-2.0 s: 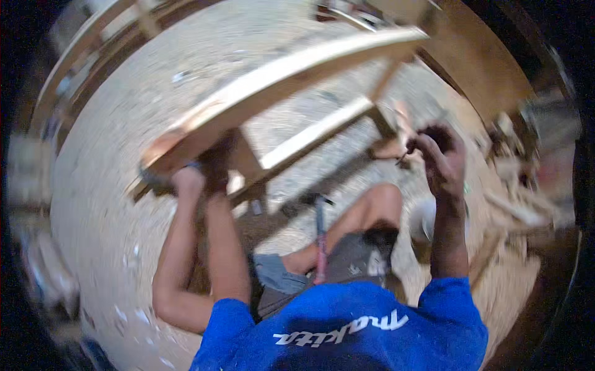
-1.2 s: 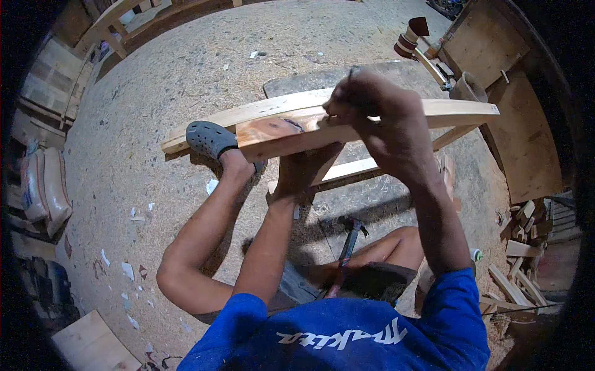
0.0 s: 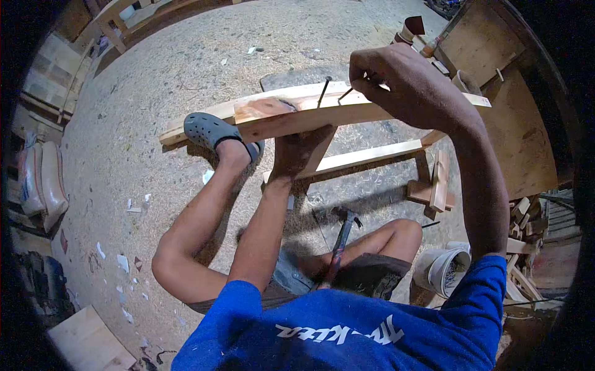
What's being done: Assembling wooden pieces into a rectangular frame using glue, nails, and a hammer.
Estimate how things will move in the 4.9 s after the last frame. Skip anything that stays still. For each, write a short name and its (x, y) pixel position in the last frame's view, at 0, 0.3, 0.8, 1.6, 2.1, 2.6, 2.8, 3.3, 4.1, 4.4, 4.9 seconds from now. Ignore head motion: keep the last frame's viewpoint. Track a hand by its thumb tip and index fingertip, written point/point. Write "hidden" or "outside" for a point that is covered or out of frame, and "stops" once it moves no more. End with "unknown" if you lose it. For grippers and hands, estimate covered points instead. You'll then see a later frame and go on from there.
wooden frame with curved rail: (353, 109) (350, 108) (354, 106) (365, 100) (350, 101) (373, 99) (382, 98) (372, 94) (387, 97) (382, 105) (387, 107)
claw hammer: (341, 243) (341, 243) (341, 243) (432, 181) (486, 107) (550, 140) (375, 119) (491, 190) (561, 186) (401, 121) (399, 139)
left hand: (330, 133)/(319, 113) (330, 129)/(318, 110) (321, 142)/(303, 104) (321, 126)/(311, 113) (313, 133)/(300, 112) (326, 130)/(313, 102) (320, 132)/(311, 113) (297, 136)/(291, 122) (303, 126)/(283, 100) (302, 135)/(286, 108) (294, 126)/(286, 106)
right hand: (363, 81)/(368, 79) (354, 82)/(362, 75) (365, 86)/(369, 68) (426, 196)/(438, 155) (452, 128)/(451, 88) (513, 143)/(523, 111) (450, 124)/(451, 89) (478, 202)/(492, 165) (562, 158)/(568, 144) (453, 129)/(450, 109) (431, 145)/(430, 110)

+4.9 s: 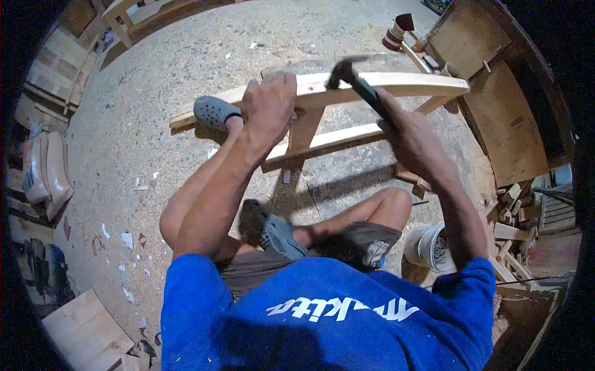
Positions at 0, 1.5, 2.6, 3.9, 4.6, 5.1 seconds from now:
wooden frame with curved rail: (372, 85) (391, 72) (402, 76) (363, 77) (386, 81) (388, 84)
claw hammer: (374, 100) (356, 197) (342, 192) (486, 95) (494, 108) (471, 105)
steel nail punch: hidden hidden hidden (312, 76) (336, 66) (345, 81)
left hand: (297, 99)/(291, 82) (292, 79)/(295, 57) (302, 68)/(302, 66) (307, 82)/(301, 79) (325, 75)/(319, 77) (336, 87)/(328, 84)
right hand: (407, 112)/(404, 84) (454, 239)/(454, 239) (331, 202)/(347, 190) (484, 100)/(489, 78) (487, 124)/(485, 100) (470, 125)/(469, 100)

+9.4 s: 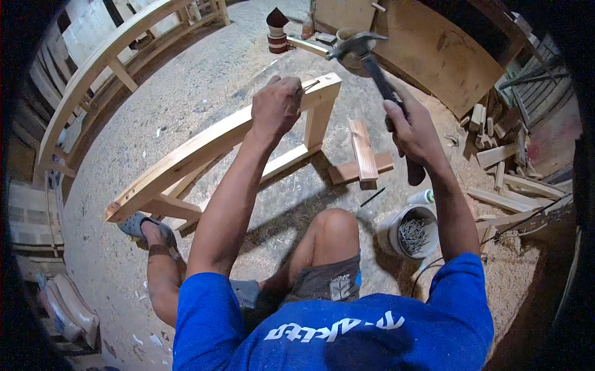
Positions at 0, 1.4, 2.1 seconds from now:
claw hammer: (388, 96) (499, 48) (370, 265)
steel nail punch: (310, 85) (333, 77) (213, 78)
left hand: (300, 91)/(296, 92) (321, 86)/(317, 85) (226, 101)/(225, 87)
right hand: (386, 108)/(383, 88) (499, 38)/(497, 29) (370, 278)/(376, 265)

